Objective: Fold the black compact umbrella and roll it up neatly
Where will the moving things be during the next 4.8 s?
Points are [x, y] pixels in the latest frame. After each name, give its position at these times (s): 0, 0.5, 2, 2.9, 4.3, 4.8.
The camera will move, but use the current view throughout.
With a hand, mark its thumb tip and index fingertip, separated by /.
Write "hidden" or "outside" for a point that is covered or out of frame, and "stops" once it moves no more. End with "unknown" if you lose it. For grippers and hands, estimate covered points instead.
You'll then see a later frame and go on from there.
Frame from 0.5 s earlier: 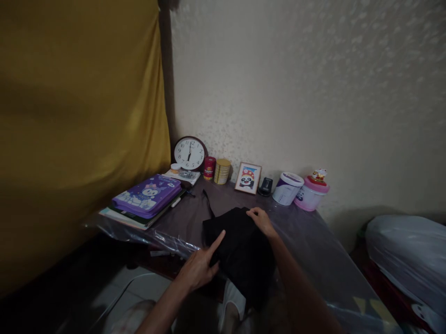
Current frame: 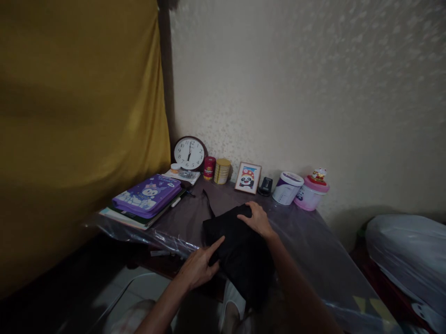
left hand: [219, 261]/[224, 236] [216, 259]/[222, 236] [211, 244]/[213, 230] [215, 259]/[209, 226] [214, 256]/[220, 237] [215, 257]/[219, 233]
right hand: [241, 214]/[245, 205] [255, 207]/[253, 211] [264, 221]/[258, 217] [246, 208]/[245, 214] [241, 215]/[242, 208] [253, 209]/[253, 210]

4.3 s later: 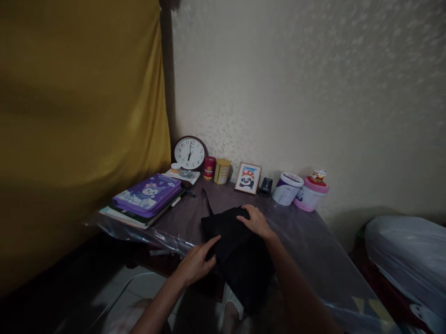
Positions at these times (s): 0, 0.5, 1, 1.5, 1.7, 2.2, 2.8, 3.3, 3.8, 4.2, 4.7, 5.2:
black compact umbrella: [238, 243] [242, 240] [245, 239] [243, 243] [243, 244] [243, 243] [239, 236] [236, 232] [240, 240] stops
left hand: [214, 256]/[220, 237] [215, 256]/[219, 233] [211, 256]/[217, 232] [217, 260]/[219, 227] [214, 262]/[224, 232] [211, 259]/[216, 232] [203, 252]/[210, 229] [203, 249]/[209, 227] unknown
right hand: [241, 215]/[243, 208] [253, 209]/[253, 211] [259, 205]/[256, 211] [253, 209]/[256, 213] [252, 209]/[255, 215] [254, 207]/[256, 212] [270, 219]/[267, 213] [264, 224]/[259, 217] [259, 209]/[257, 208] [251, 210]/[250, 214] stops

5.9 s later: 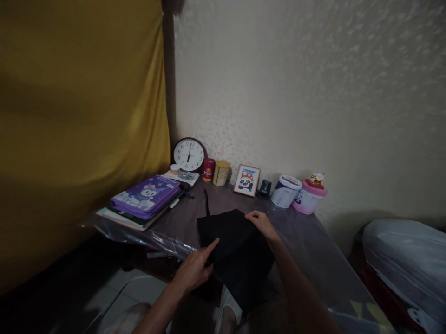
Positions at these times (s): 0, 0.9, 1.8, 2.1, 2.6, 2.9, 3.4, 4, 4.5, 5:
black compact umbrella: [237, 245] [237, 245] [238, 245] [238, 246] [237, 238] [233, 233] [234, 238] [235, 243] stops
left hand: [210, 265]/[218, 238] [210, 266]/[219, 238] [211, 265]/[217, 238] [211, 264]/[216, 237] [205, 254]/[211, 235] [203, 249]/[208, 232] [206, 254]/[211, 236] [212, 259]/[205, 225] [211, 262]/[218, 234] [211, 262]/[220, 238]
right hand: [246, 215]/[247, 219] [250, 216]/[249, 222] [245, 216]/[247, 215] [249, 211]/[249, 212] [262, 211]/[257, 209] [260, 224]/[256, 209] [255, 215]/[252, 214] [247, 214]/[246, 214] [246, 217]/[247, 221] [239, 218]/[246, 208]

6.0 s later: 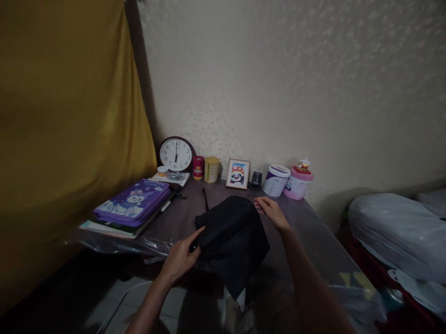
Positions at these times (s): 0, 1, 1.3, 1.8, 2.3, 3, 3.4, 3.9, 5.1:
black compact umbrella: [231, 233] [224, 227] [228, 231] [232, 237] [234, 239] [235, 239] [234, 235] [227, 226] [223, 226]
left hand: [198, 247]/[204, 226] [196, 242]/[200, 226] [199, 247]/[203, 231] [204, 251]/[198, 222] [206, 257]/[214, 234] [206, 257]/[212, 233] [204, 251]/[208, 229] [198, 243]/[200, 226] [200, 245]/[202, 228]
right hand: [258, 201]/[254, 201] [249, 213]/[249, 212] [244, 207]/[244, 205] [240, 208]/[243, 209] [240, 212]/[242, 213] [245, 206]/[244, 207] [248, 201]/[245, 203] [254, 216]/[249, 201] [252, 207]/[247, 207]

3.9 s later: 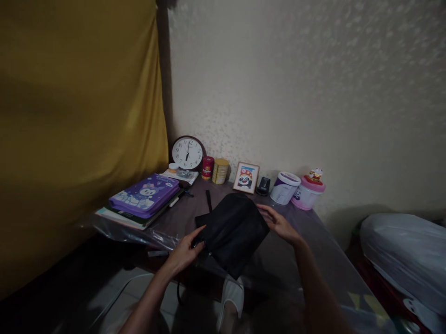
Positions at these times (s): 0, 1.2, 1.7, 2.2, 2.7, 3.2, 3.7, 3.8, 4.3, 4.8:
left hand: [204, 242]/[206, 226] [206, 245]/[209, 228] [209, 253]/[213, 235] [211, 257]/[209, 225] [212, 255]/[219, 232] [211, 255]/[218, 234] [209, 251]/[214, 232] [208, 247]/[212, 230] [205, 241]/[205, 227] [203, 237]/[202, 224]
right hand: [262, 222]/[257, 206] [261, 212]/[256, 212] [250, 208]/[248, 210] [249, 212]/[249, 215] [255, 210]/[252, 211] [253, 209]/[252, 208] [261, 206]/[259, 204] [259, 212]/[256, 204] [269, 205]/[265, 202] [266, 219]/[261, 201]

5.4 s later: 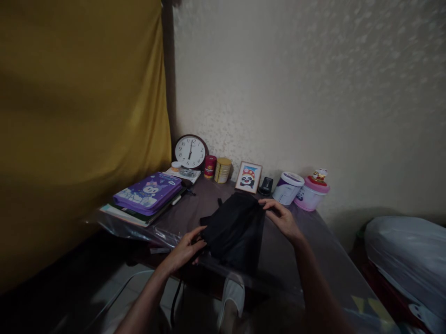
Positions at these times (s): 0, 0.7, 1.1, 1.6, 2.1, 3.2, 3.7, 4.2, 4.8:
black compact umbrella: [235, 228] [236, 232] [237, 234] [238, 234] [240, 235] [234, 220] [231, 220] [235, 227] [241, 239]
left hand: [208, 240]/[209, 228] [211, 251]/[213, 236] [214, 258]/[211, 223] [214, 262]/[225, 236] [215, 264]/[224, 234] [207, 239]/[205, 221] [207, 238]/[204, 222] [210, 243]/[207, 226] [215, 253]/[215, 233]
right hand: [266, 211]/[265, 210] [255, 211]/[256, 211] [253, 213]/[255, 213] [254, 209]/[254, 212] [258, 210]/[257, 213] [268, 206]/[260, 211] [263, 215]/[259, 205] [266, 207]/[265, 207] [257, 203]/[256, 205]

